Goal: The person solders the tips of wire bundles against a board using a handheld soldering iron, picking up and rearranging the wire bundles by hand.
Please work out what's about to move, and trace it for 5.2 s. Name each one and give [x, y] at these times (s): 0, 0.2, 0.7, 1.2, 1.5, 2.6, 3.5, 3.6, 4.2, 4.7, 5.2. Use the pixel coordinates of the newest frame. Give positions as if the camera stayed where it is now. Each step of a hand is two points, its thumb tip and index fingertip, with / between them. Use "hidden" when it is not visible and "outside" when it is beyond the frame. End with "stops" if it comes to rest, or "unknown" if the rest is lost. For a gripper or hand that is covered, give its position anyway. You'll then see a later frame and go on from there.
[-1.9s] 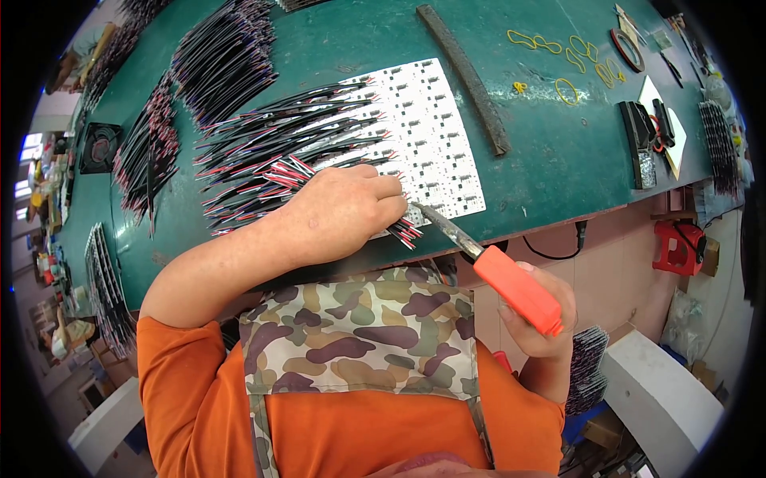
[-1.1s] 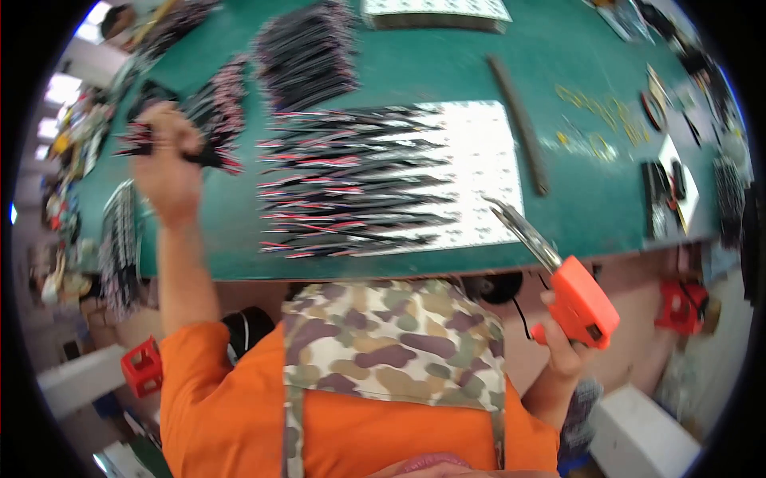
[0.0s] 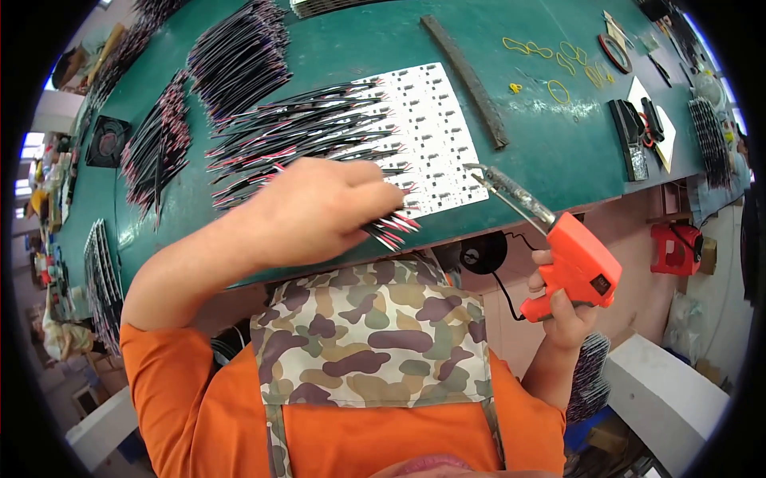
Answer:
orange soldering gun: [573, 249] [552, 267] [519, 270] [514, 271] [521, 271] [516, 274] [516, 279] [522, 280] [516, 279] stops
black wire bundle with red and white tips: [347, 206] [362, 216] stops
left hand: [359, 224]/[394, 201] [393, 230]/[401, 220] [391, 230]/[396, 221] [393, 233]/[395, 222] [393, 234]/[397, 222] [385, 227]/[411, 213] stops
right hand: [558, 293]/[561, 248] [540, 310]/[545, 267] [514, 311]/[530, 266] [514, 306]/[531, 260] [518, 307]/[531, 268] [517, 306]/[535, 260] [517, 308]/[531, 269] [522, 310]/[533, 276] [517, 309]/[529, 277] [517, 310]/[532, 272] [510, 314]/[527, 276]

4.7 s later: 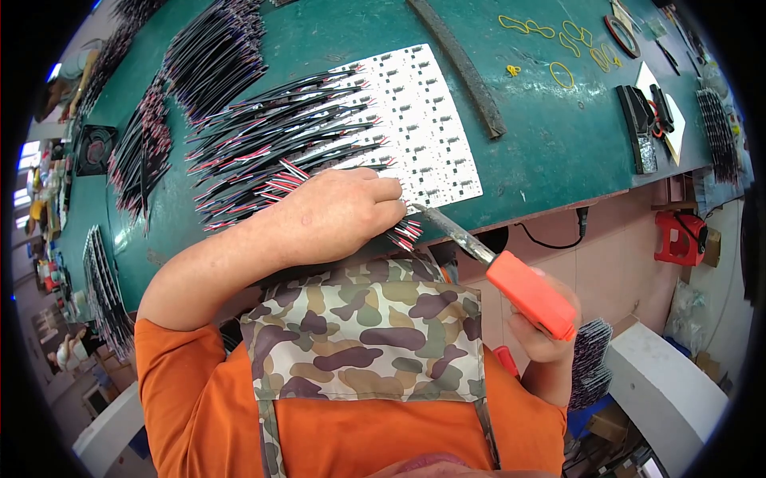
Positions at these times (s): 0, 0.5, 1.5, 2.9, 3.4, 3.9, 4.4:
orange soldering gun: [515, 281] [509, 280] [528, 282] [576, 228] [632, 101] [612, 14] [589, 3]
black wire bundle with red and white tips: [343, 206] [343, 205] [343, 206] [160, 142] [129, 219] [146, 185] [151, 174]
left hand: [373, 224]/[397, 207] [373, 224]/[396, 208] [378, 224]/[379, 217] [171, 126]/[199, 117] [118, 200]/[128, 196] [165, 197]/[140, 167] [157, 187]/[143, 156]
right hand: [510, 310]/[527, 271] [504, 313]/[522, 275] [516, 319]/[536, 281] [547, 273]/[565, 221] [627, 146]/[600, 100] [614, 51]/[593, 15] [588, 33]/[569, 3]

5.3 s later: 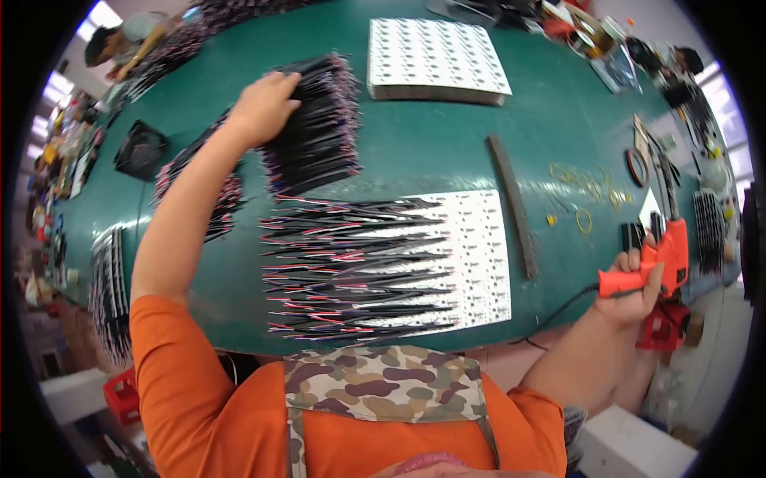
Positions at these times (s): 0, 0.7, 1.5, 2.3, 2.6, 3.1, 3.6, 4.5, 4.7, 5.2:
orange soldering gun: [673, 245] [627, 218] [617, 212] [615, 212] [616, 213] [614, 213] [615, 210] [530, 249] stops
black wire bundle with purple tips: hidden [301, 74] [296, 79] [374, 125] [394, 144] [400, 141] [406, 110] [409, 194] stops
left hand: [296, 102]/[298, 77] [287, 93]/[296, 82] [292, 96]/[298, 82] [408, 118]/[397, 113] [421, 134]/[422, 123] [418, 132]/[423, 128] [430, 123]/[431, 114] [424, 211]/[440, 201] [422, 213]/[439, 202] [429, 207]/[427, 203]
right hand: [661, 268]/[658, 235] [614, 233]/[617, 212] [606, 228]/[609, 208] [606, 228]/[608, 209] [605, 228]/[608, 211] [603, 227]/[607, 209] [600, 231]/[606, 206] [527, 287]/[528, 261] [523, 282]/[524, 258] [522, 289]/[530, 255]

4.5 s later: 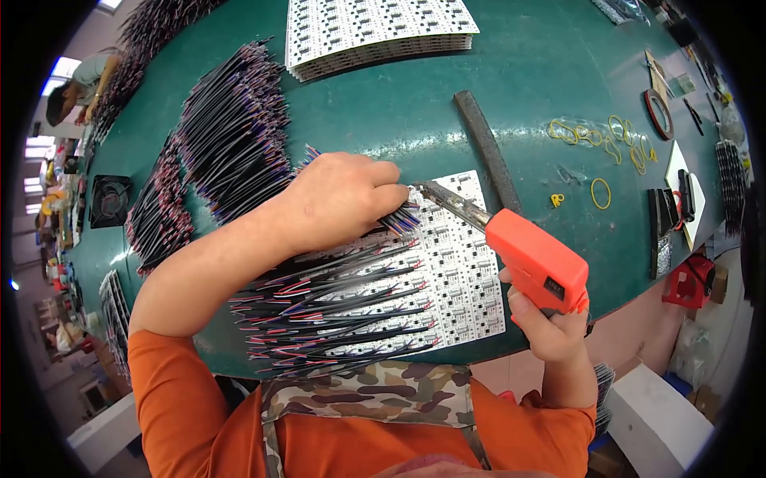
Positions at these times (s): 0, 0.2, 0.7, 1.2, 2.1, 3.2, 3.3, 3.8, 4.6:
orange soldering gun: [522, 247] [516, 246] [520, 247] [520, 253] [532, 264] [517, 277] [515, 278] [526, 280] [505, 291]
black wire bundle with purple tips: [358, 192] [359, 190] [359, 189] [359, 189] [357, 192] [358, 212] stops
left hand: [381, 209]/[400, 193] [379, 211]/[398, 193] [384, 205]/[381, 199] [376, 208]/[399, 196] [380, 206]/[397, 194] [385, 228]/[402, 212] [386, 227]/[398, 213] [385, 224]/[394, 214] [390, 231]/[392, 224]
right hand: [520, 298]/[520, 264] [514, 292]/[514, 261] [513, 300]/[522, 255] [517, 302]/[517, 272] [517, 317]/[527, 280] [510, 326]/[518, 288] [507, 326]/[518, 285] [513, 328]/[531, 282] [502, 330]/[525, 285]

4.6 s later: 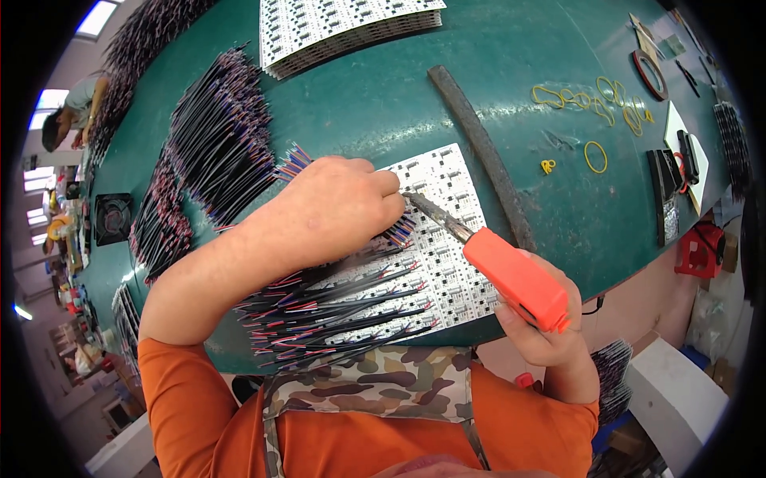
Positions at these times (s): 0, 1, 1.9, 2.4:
orange soldering gun: [500, 264] [542, 269] [512, 276] [526, 279]
black wire bundle with purple tips: [345, 197] [339, 201] [352, 219] [352, 218]
left hand: [377, 214]/[379, 206] [378, 216]/[377, 195] [378, 232]/[397, 214] [375, 233]/[396, 217]
right hand: [502, 306]/[519, 256] [533, 313]/[535, 282] [509, 321]/[524, 271] [518, 326]/[535, 280]

